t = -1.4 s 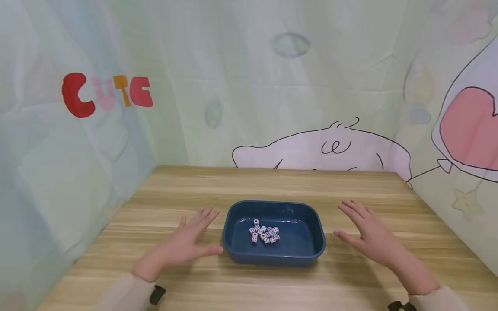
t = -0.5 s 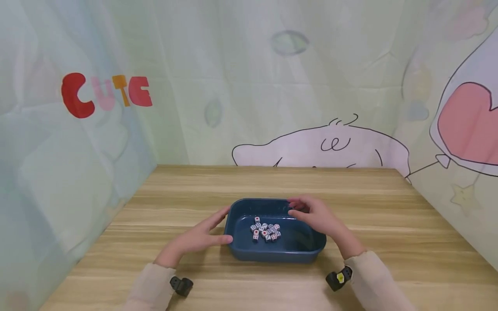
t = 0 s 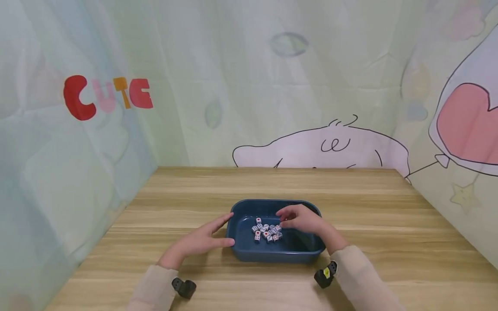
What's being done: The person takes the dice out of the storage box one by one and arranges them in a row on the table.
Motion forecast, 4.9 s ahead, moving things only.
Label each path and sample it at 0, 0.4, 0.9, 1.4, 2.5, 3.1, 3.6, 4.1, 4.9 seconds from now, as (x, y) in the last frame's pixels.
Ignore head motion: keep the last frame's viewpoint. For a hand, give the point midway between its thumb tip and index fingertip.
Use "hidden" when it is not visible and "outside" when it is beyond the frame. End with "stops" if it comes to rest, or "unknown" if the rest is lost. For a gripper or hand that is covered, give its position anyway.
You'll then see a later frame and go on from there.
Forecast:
small white die: (278, 228) (278, 228) (278, 228) (277, 228) (308, 203) (331, 207) (330, 212) (331, 222) (331, 235)
right hand: (269, 219) (269, 225) (269, 226) (269, 226) (296, 202) (318, 208) (318, 213) (318, 225) (319, 237)

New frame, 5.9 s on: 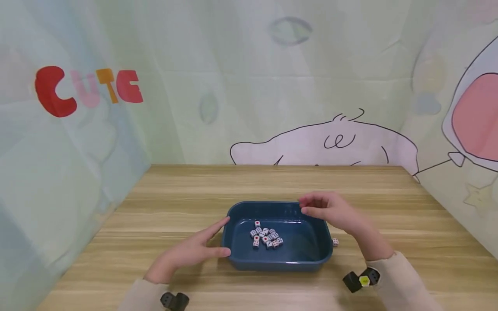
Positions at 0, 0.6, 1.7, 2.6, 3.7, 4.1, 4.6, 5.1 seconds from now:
small white die: (280, 241) (280, 241) (281, 242) (285, 229) (338, 219) (347, 226) (347, 234) (345, 240)
right hand: (290, 205) (270, 230) (271, 242) (274, 230) (326, 221) (335, 228) (335, 237) (334, 242)

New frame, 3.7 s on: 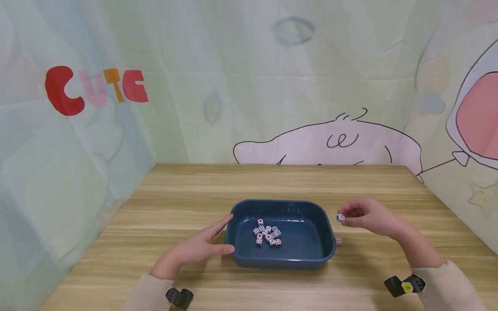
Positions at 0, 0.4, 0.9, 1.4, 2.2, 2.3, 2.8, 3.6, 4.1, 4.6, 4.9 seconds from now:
small white die: (341, 217) (349, 224) (349, 233) (348, 238) stops
right hand: (328, 219) (338, 226) (338, 235) (337, 240) (336, 242) (335, 242) (338, 224) (307, 210) (284, 217) (272, 226) (268, 232)

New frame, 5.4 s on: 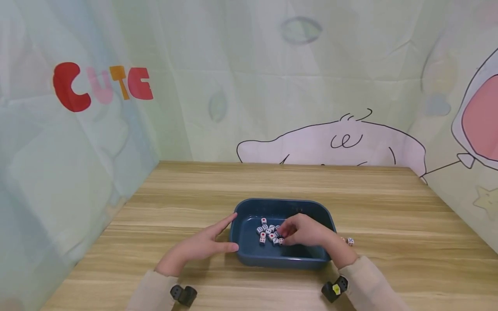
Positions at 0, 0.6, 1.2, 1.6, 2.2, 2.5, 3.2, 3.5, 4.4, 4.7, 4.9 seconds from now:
small white die: (281, 241) (281, 240) (281, 241) (282, 238) (302, 224) (324, 218) (354, 227) (360, 232) (360, 241) stops
right hand: (271, 238) (273, 241) (273, 242) (273, 239) (291, 224) (312, 219) (341, 228) (347, 233) (348, 241) stops

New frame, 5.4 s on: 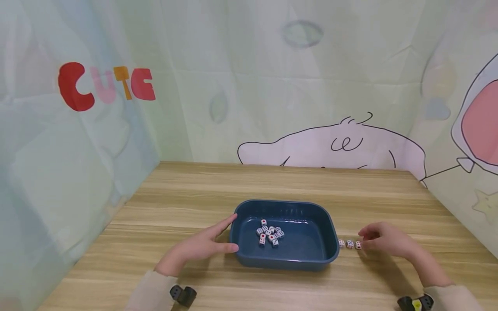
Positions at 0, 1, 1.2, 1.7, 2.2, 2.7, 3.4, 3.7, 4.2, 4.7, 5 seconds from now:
small white die: (275, 243) (275, 243) (275, 243) (275, 243) (275, 243) (275, 243) (275, 243) (275, 243) (276, 245) (278, 240) (285, 234)
right hand: (349, 238) (313, 210) (303, 213) (279, 222) (268, 234) (267, 241) (269, 243) (268, 244) (268, 244) (270, 240) (275, 235)

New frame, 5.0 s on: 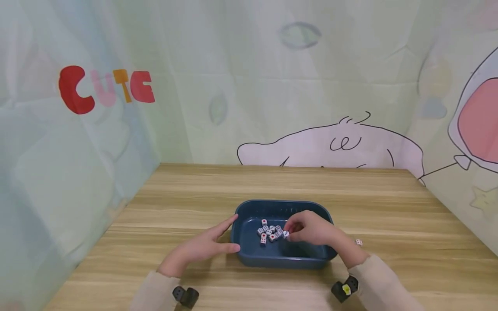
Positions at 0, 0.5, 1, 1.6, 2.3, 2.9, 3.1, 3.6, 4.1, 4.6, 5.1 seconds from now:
small white die: (286, 233) (308, 225) (340, 223) (365, 232) (368, 241) (367, 243) (368, 243) (368, 244) (368, 244) (368, 244) hidden
right hand: (276, 235) (296, 226) (329, 226) (354, 234) (357, 242) (356, 244) (357, 244) (358, 234) (343, 217) (314, 213) (286, 217)

